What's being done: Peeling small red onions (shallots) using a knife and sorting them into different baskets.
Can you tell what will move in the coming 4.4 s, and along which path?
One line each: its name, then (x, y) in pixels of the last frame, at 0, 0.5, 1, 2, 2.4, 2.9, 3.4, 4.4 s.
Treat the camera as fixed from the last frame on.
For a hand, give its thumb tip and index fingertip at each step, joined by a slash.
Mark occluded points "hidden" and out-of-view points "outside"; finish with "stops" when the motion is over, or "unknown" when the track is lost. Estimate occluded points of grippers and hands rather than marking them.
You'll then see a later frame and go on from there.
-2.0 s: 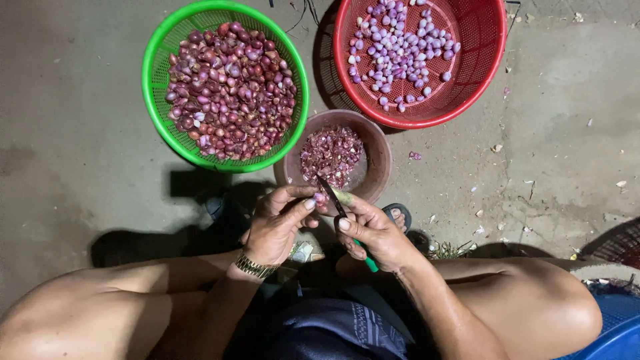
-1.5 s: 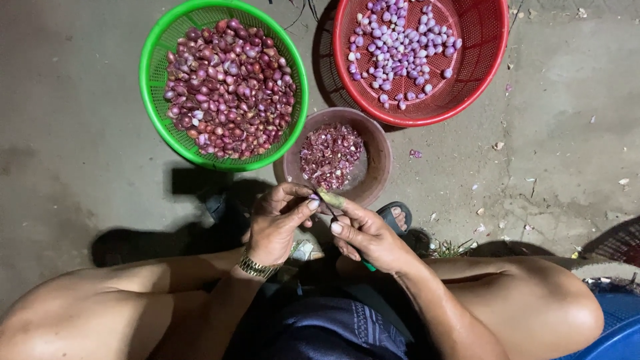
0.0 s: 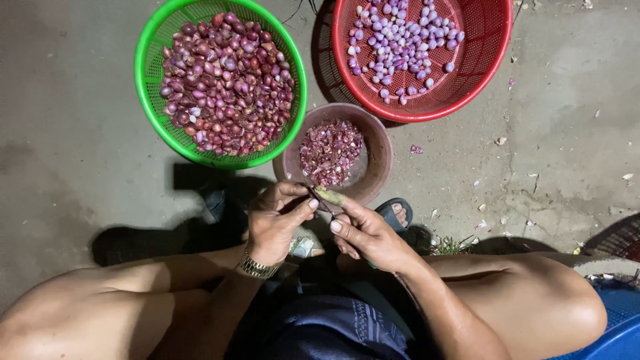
green-handled knife: (340, 224) (350, 213) (341, 222) (343, 223) (348, 216) (341, 224) (343, 222) (359, 186)
left hand: (316, 203)/(306, 192) (308, 198)/(308, 183) (316, 205)/(308, 193) (316, 202)/(310, 193) (311, 201)/(309, 190) (315, 202)/(309, 189) (320, 201)/(311, 189) (248, 91)/(245, 84)
right hand: (336, 225)/(322, 194) (347, 208)/(337, 181) (337, 225)/(323, 193) (337, 223)/(324, 190) (344, 216)/(334, 186) (334, 232)/(324, 189) (337, 220)/(326, 190) (345, 205)/(344, 206)

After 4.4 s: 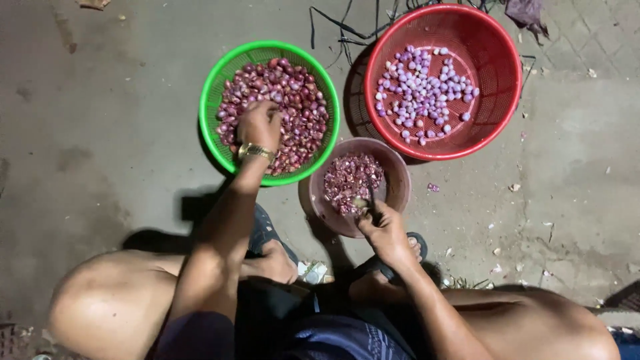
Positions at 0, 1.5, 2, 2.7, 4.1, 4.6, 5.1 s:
green-handled knife: (373, 203) (367, 221) (350, 235) (349, 234) (352, 234) (361, 229) (356, 232)
small purple shallot: hidden (339, 221) (323, 211) (329, 215) (329, 211) (325, 203) (328, 206)
small red shallot: hidden (317, 224) (301, 216) (305, 219) (307, 214) stops
left hand: (279, 115)/(277, 109) (341, 231)/(340, 213) (325, 215)/(322, 203) (337, 220)/(327, 212) (330, 217)/(325, 207) (321, 205)/(322, 199) (320, 203)/(323, 200)
right hand: (359, 220)/(358, 220) (347, 222)/(350, 211) (347, 243)/(336, 207) (345, 234)/(336, 207) (347, 234)/(337, 204) (353, 223)/(347, 191) (350, 227)/(340, 194)

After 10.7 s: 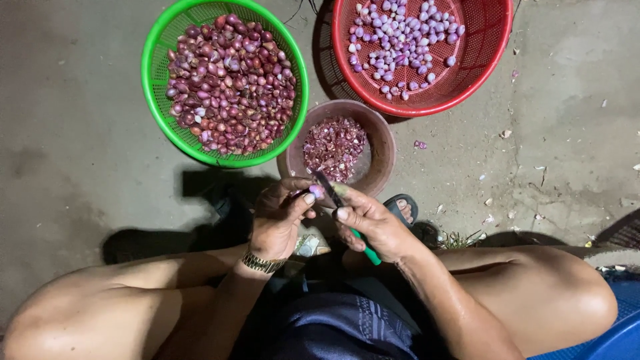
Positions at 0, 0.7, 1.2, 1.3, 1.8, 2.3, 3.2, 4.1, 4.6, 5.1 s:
green-handled knife: (346, 215) (343, 219) (339, 216) (339, 216) (339, 218) (342, 216) (365, 200) (337, 215) (336, 215) (343, 213)
left hand: (313, 196)/(310, 184) (314, 200)/(309, 185) (314, 198)/(304, 186) (314, 198)/(305, 186) (307, 193)/(301, 181) (314, 195)/(306, 179) (381, 111)/(382, 96) (310, 189)/(305, 174) (306, 187)/(300, 174) (312, 191)/(308, 180)
right hand: (340, 214)/(327, 182) (340, 216)/(327, 179) (334, 223)/(323, 183) (333, 221)/(321, 185) (337, 218)/(324, 180) (340, 211)/(327, 178) (350, 183)/(346, 187) (337, 212)/(321, 181) (338, 214)/(323, 184) (344, 208)/(328, 180)

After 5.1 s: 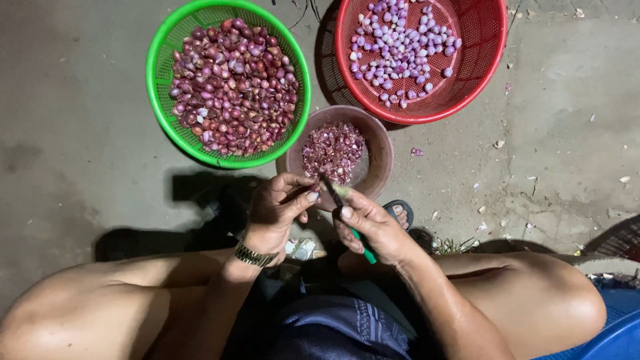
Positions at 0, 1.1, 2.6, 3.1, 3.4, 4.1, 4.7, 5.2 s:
green-handled knife: (346, 217) (346, 217) (348, 215) (346, 219) (353, 215) (345, 217) (349, 213) (421, 198)
left hand: (315, 195)/(310, 184) (331, 200)/(320, 187) (314, 193)/(313, 178) (321, 202)/(310, 187) (312, 191)/(313, 183) (318, 197)/(310, 186) (307, 186)/(316, 180) (321, 180)/(320, 175)
right hand: (346, 211)/(331, 184) (341, 213)/(332, 187) (343, 215)/(335, 183) (341, 224)/(328, 188) (348, 212)/(337, 184) (339, 226)/(327, 187) (345, 211)/(337, 184) (416, 197)/(415, 157)

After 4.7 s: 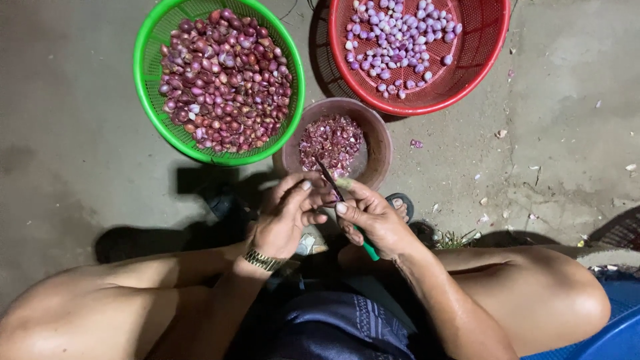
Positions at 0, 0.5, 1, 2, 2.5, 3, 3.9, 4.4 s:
green-handled knife: (346, 208) (418, 192) (396, 194) (351, 216) (348, 218) (346, 221) (351, 213) (349, 217)
left hand: (303, 182)/(312, 175) (319, 175)/(317, 169) (323, 163)/(325, 160) (313, 196)/(314, 181) (315, 200)/(313, 184) (316, 199)/(315, 182) (322, 200)/(324, 185) (316, 197)/(320, 186)
right hand: (341, 206)/(333, 179) (413, 192)/(412, 151) (390, 194)/(386, 154) (348, 212)/(336, 184) (342, 220)/(330, 186) (341, 226)/(328, 186) (345, 214)/(336, 182) (348, 214)/(334, 186)

